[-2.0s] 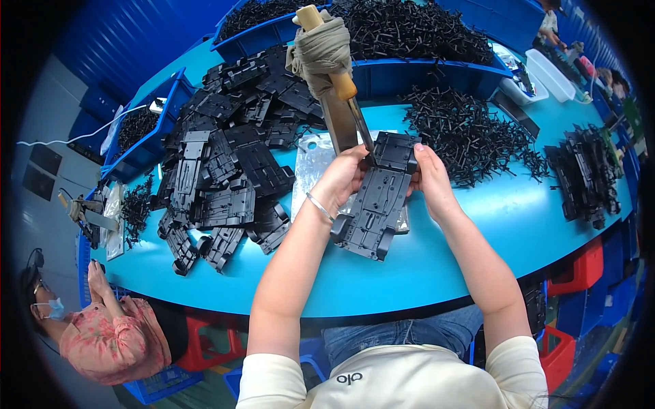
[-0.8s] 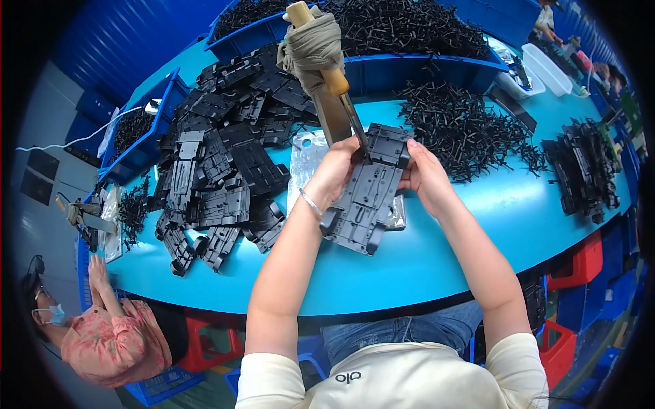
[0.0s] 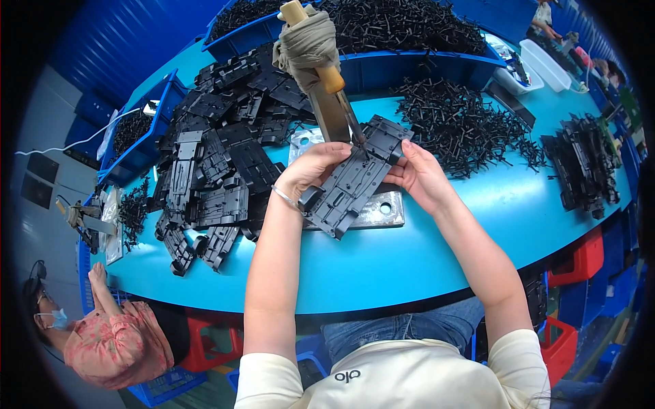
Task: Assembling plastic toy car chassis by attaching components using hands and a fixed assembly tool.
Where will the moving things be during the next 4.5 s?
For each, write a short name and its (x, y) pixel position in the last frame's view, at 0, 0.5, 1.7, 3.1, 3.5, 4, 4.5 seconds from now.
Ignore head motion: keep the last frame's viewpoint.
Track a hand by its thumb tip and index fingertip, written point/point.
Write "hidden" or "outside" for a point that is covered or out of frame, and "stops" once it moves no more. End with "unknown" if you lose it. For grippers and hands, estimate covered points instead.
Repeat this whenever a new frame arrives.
black plastic toy car chassis: (357, 178) (356, 176) (349, 163) (348, 165) (349, 166) (348, 163) (381, 209)
left hand: (350, 152)/(357, 153) (350, 151)/(357, 151) (337, 152)/(325, 159) (335, 152)/(324, 161) (336, 153)/(326, 163) (336, 152)/(326, 163) (373, 237)/(368, 196)
right hand: (408, 140)/(387, 145) (408, 139)/(388, 145) (394, 150)/(386, 146) (395, 144)/(386, 152) (396, 143)/(387, 153) (395, 141)/(389, 149) (414, 161)/(411, 176)

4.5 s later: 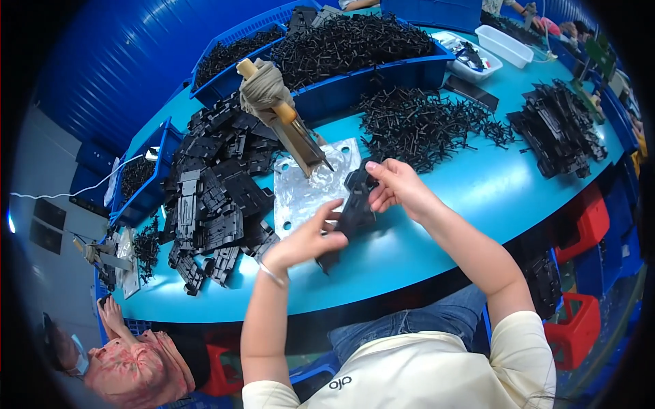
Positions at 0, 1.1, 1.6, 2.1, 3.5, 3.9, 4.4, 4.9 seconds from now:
black plastic toy car chassis: (351, 213) (386, 262) (390, 264) (403, 226) hidden hidden hidden hidden
black plastic toy car chassis: (244, 190) (244, 190) (244, 190) (244, 190) (244, 190) (244, 190) (242, 187) (236, 179)
small black pronged plastic part: hidden hidden hidden hidden hidden hidden (499, 132) (462, 211)
left hand: (348, 237)/(341, 204) (370, 298)/(402, 257) (376, 316)/(407, 272) (416, 278)/(401, 232) (236, 207)/(221, 199) (247, 210)/(233, 200) (246, 198)/(226, 191) (254, 185)/(224, 176)
right hand: (369, 165)/(374, 179) (410, 232)/(415, 223) (416, 249)/(420, 239) (403, 299)/(414, 223) (526, 152)/(526, 147) (464, 161)/(466, 150) (501, 123)/(500, 125) (461, 195)/(460, 196)

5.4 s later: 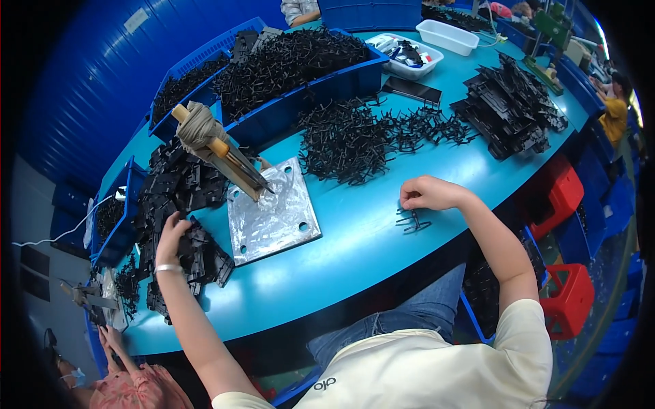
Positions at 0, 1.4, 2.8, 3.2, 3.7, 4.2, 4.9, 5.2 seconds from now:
black plastic toy car chassis: (190, 237) (338, 283) (336, 290) (339, 291) (340, 290) (343, 284) (348, 276) (348, 278)
small black pronged plastic part: (411, 219) (345, 272) (333, 264) (335, 262) (335, 263) (335, 257) (340, 258) (341, 257)
left hand: (192, 220)/(187, 210) (337, 284)/(334, 258) (333, 269)/(320, 259) (332, 263)/(322, 256) (330, 264)/(320, 255) (330, 262)/(319, 250) (331, 271)/(327, 268) (328, 266)/(327, 268)
right hand: (408, 208)/(408, 206) (357, 253)/(359, 257) (354, 260)/(353, 257) (351, 274)/(353, 262) (344, 283)/(344, 271) (343, 268)/(343, 236) (343, 268)/(350, 245) (341, 268)/(347, 248)

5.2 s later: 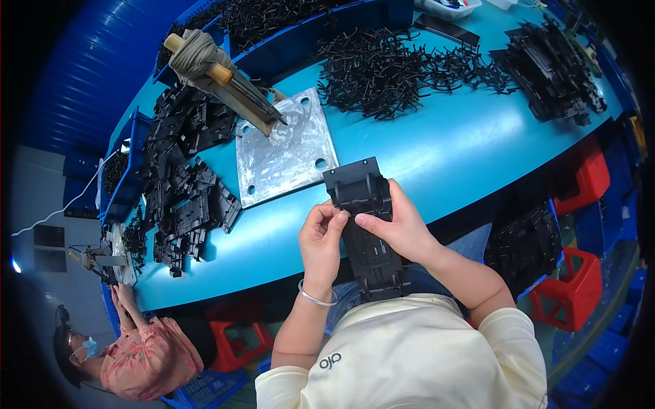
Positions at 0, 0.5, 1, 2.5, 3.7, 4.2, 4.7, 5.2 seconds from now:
black plastic toy car chassis: (368, 231) (373, 232) (369, 236) (354, 232) (353, 237) (369, 239) (372, 243) (369, 233)
small black pronged plastic part: (360, 203) (365, 206) (367, 232) hidden hidden (357, 200) stops
left hand: (345, 214)/(343, 216) (346, 213)/(320, 184) (337, 214)/(335, 204) (357, 221)/(353, 214) (351, 218)/(331, 202) (351, 212)/(342, 192) (350, 212)/(338, 193) (367, 216)/(343, 172)
right hand: (360, 218)/(368, 194) (368, 221)/(371, 194) (367, 247)/(378, 210) (357, 247)/(368, 216) (347, 250)/(358, 215) (367, 206)/(358, 186) (369, 204)/(356, 189) (367, 201)/(362, 183)

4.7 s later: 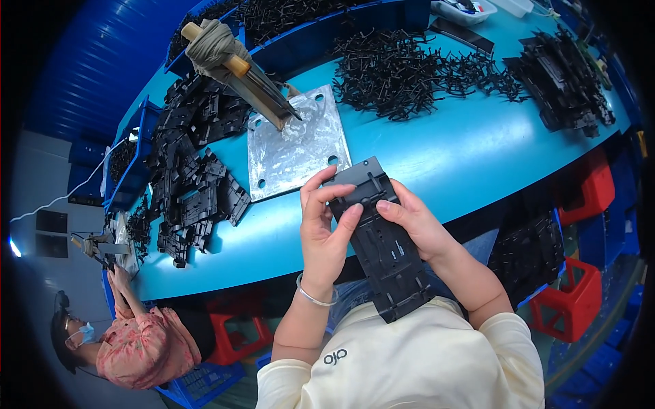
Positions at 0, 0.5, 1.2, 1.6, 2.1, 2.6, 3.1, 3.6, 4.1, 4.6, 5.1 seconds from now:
black plastic toy car chassis: (382, 241) (379, 232) (339, 209) (382, 243) (382, 256) (384, 255) (380, 255) stops
left hand: (362, 210)/(351, 190) (379, 214)/(356, 169) (348, 239)/(320, 192) (348, 230)/(356, 205) (350, 235)/(358, 223) (356, 238)/(360, 221) (356, 247)/(357, 229) (362, 261)/(366, 248) (360, 258)/(363, 243) (364, 263)/(358, 237) (354, 256)/(350, 226)
right hand: (381, 202)/(368, 187) (380, 199)/(374, 181) (361, 246)/(348, 202) (395, 198)/(384, 181) (395, 214)/(383, 210) (399, 218)/(386, 206) (392, 224)/(383, 212) (390, 224)/(384, 212) (389, 220)/(382, 206) (390, 219)/(379, 208) (390, 226)/(377, 217)

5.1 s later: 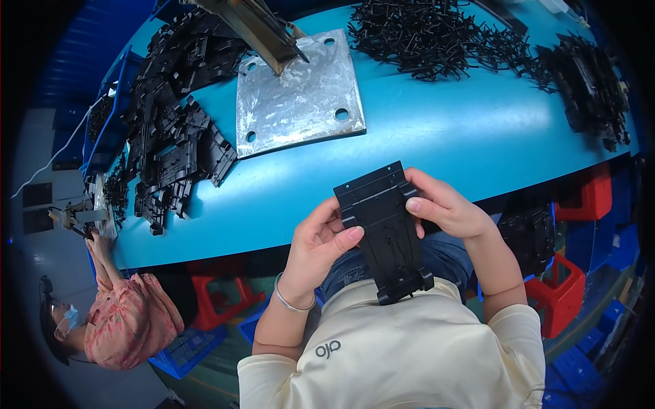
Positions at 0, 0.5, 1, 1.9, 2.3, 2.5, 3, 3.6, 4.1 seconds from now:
black plastic toy car chassis: (387, 234) (371, 206) (345, 134) (345, 125) (342, 123) (343, 125) (347, 122) (319, 131) (320, 130)
left hand: (361, 232)/(357, 194) (330, 162)/(342, 148) (302, 87)/(318, 86) (302, 75)/(317, 78) (300, 75)/(317, 77) (301, 75)/(317, 77) (301, 75)/(316, 76) (277, 83)/(288, 85) (277, 85)/(291, 84)
right hand: (406, 200)/(388, 186) (386, 150)/(375, 147) (351, 71)/(348, 78) (357, 57)/(351, 68) (356, 56)/(351, 68) (356, 57)/(351, 69) (359, 55)/(349, 68) (334, 68)/(323, 80) (335, 64)/(322, 76)

